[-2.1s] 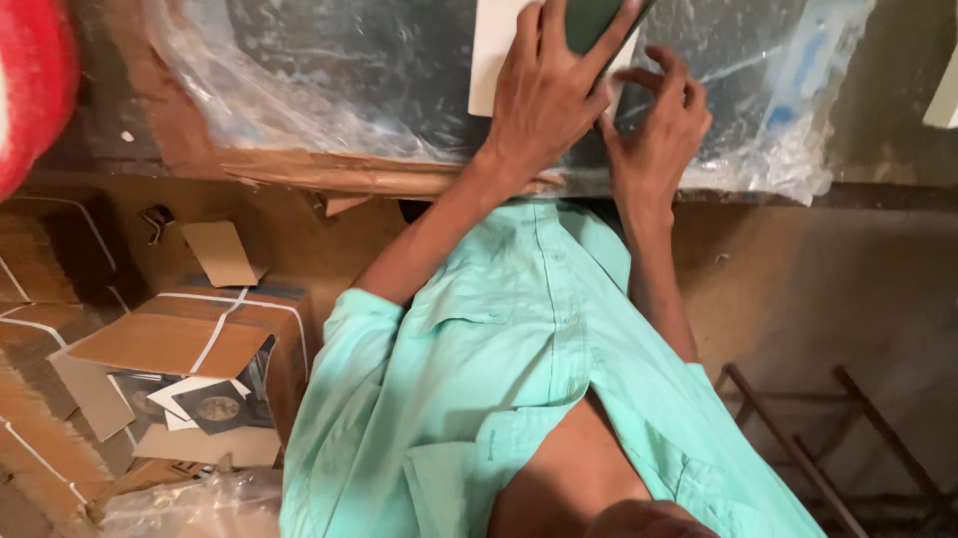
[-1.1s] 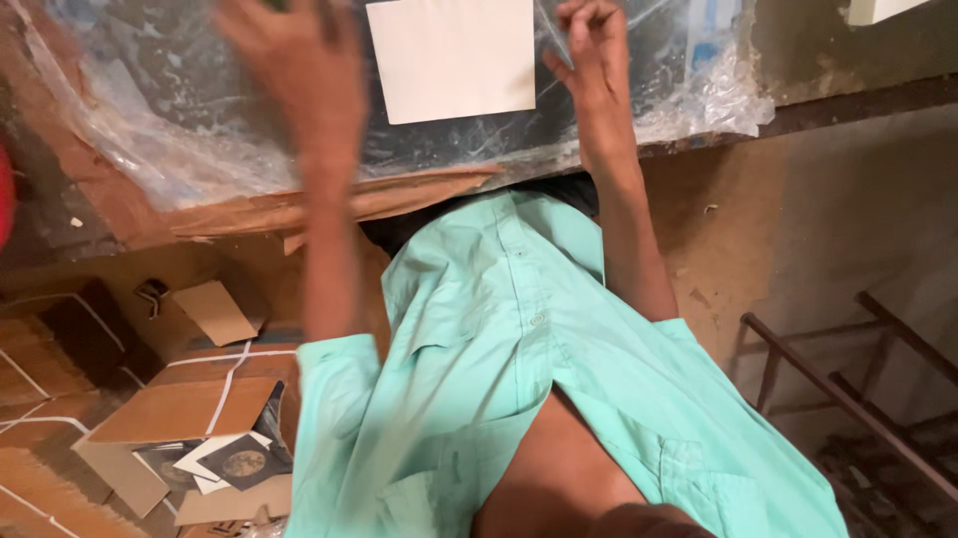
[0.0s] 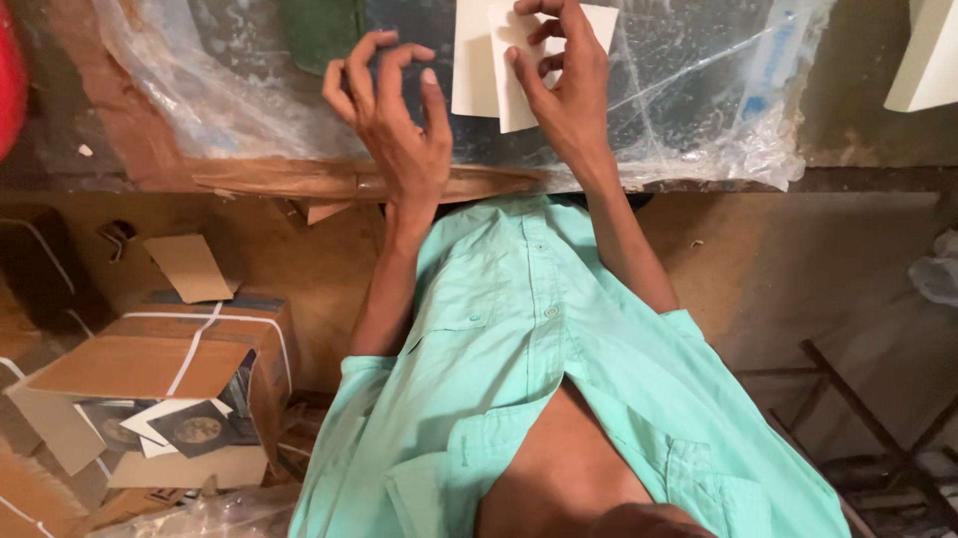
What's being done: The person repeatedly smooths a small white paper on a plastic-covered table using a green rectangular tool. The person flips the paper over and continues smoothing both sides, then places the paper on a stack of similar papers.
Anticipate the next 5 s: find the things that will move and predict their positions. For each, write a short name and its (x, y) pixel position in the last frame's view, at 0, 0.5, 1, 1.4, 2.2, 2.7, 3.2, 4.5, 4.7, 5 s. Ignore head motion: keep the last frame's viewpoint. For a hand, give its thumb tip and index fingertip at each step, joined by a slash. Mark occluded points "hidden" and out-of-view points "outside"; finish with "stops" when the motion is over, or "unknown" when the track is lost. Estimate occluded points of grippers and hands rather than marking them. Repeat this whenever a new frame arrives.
small white paper sheet: (536, 63) (536, 60) (515, 58) (520, 62) (539, 77) (552, 81) (576, 77) (598, 78) (610, 77) (631, 63)
left hand: (432, 75)/(426, 62) (409, 100)/(413, 67) (423, 92)/(429, 72) (439, 86)/(434, 64) (493, 85)/(492, 84) (503, 83)/(497, 69) (485, 57)/outside (147, 10)/outside (170, 27)/outside (441, 127)/(410, 88)
right hand: (513, 49)/(523, 12) (498, 62)/(513, 40) (522, 73)/(543, 40) (485, 78)/(552, 20) (547, 75)/(550, 45) (534, 95)/(542, 46) (620, 102)/(615, 78) (623, 84)/(609, 69) (629, 81)/(613, 66) (647, 74)/(637, 56)

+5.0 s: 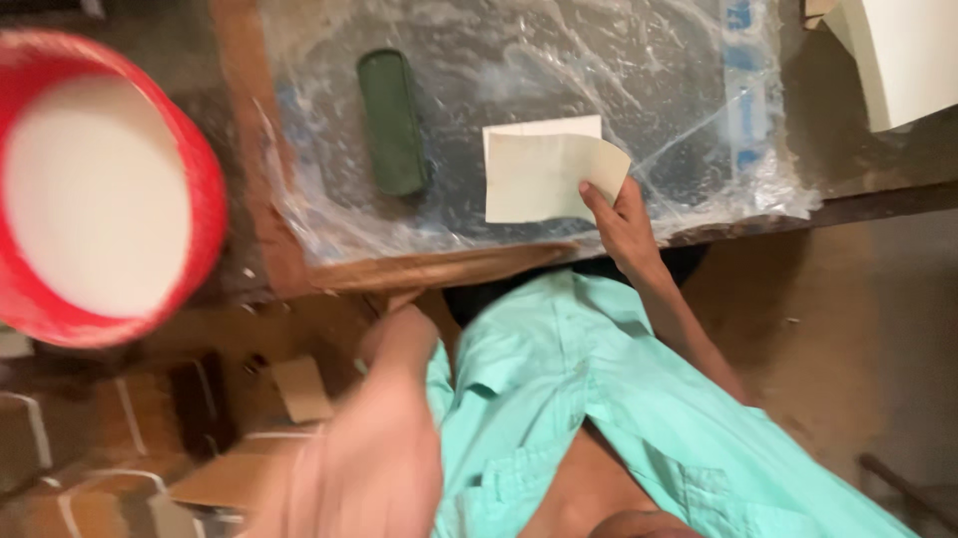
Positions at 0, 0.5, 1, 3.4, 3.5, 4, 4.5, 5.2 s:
green rectangular tool: (392, 123) (392, 123) (392, 123) (412, 137) (446, 124) (429, 147) (617, 95) (360, 144)
small white paper sheet: (551, 178) (545, 175) (521, 157) (515, 153) stops
left hand: (425, 245)/(405, 224) (496, 190)/(483, 204) (484, 180)/(473, 196) (458, 135)/(438, 111) (496, 146)/(481, 107) (475, 195)/(457, 151) (612, 153)/(608, 110) (497, 181)/(507, 170)
right hand: (583, 182)/(577, 172) (569, 186)/(577, 175) (556, 170)/(571, 148) (562, 174)/(576, 112) (560, 175)/(578, 115) (484, 240)/(508, 155) (549, 165)/(565, 128) (604, 139)/(615, 119)

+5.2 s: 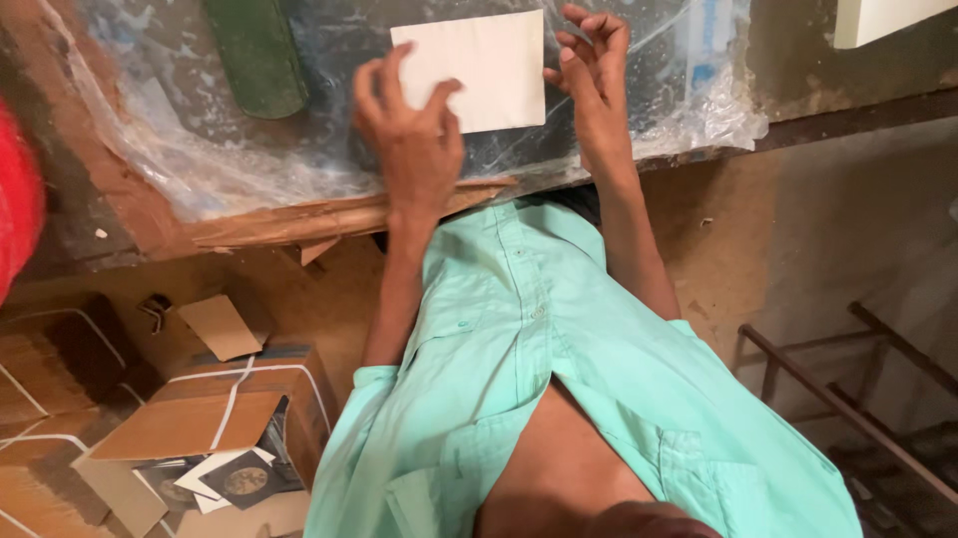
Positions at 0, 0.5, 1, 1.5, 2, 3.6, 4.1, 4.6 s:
green rectangular tool: (257, 54) (257, 54) (257, 54) (257, 54) (257, 54) (203, 14) (338, 26) (464, 38)
small white paper sheet: (476, 70) (496, 81) (446, 88) (449, 81) (474, 95) hidden hidden hidden
left hand: (438, 107)/(451, 92) (355, 118)/(369, 95) (339, 134)/(352, 110) (336, 134)/(348, 109) (322, 138)/(333, 110) (277, 10)/outside unknown
right hand: (568, 56)/(582, 27) (507, 59)/(513, 22) (488, 60)/(473, 63) (447, 94)/(464, 38) (455, 49)/(494, 41) (496, 99)/(518, 5) (518, 104)/(540, 12) (524, 96)/(550, 15)

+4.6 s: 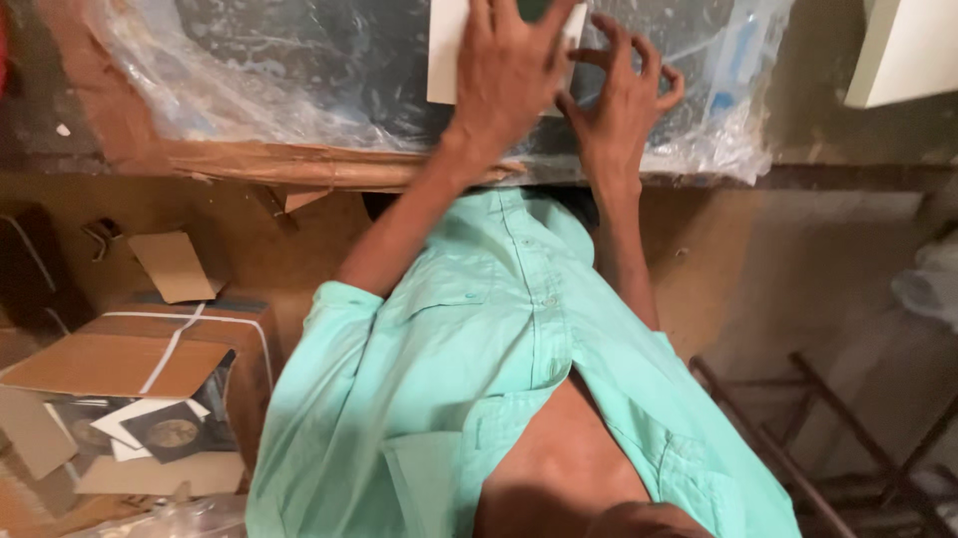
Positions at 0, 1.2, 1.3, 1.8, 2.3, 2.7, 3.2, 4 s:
green rectangular tool: (533, 9) outside outside outside stops
small white paper sheet: (446, 52) (446, 52) (446, 52) (446, 52) (492, 28) (485, 36) (489, 50) hidden
left hand: (551, 66)/(570, 0) outside outside (568, 115)/(558, 98) (506, 77)/(498, 73) (442, 94)/(435, 89) (391, 126)/(380, 122) (315, 155)/(297, 156)
right hand: (557, 92)/(603, 17) (643, 93)/(634, 67) (646, 89)/(634, 64) (676, 101)/(668, 72) (573, 94)/(579, 69) (510, 76)/(512, 20) (516, 31)/(538, 34) unknown

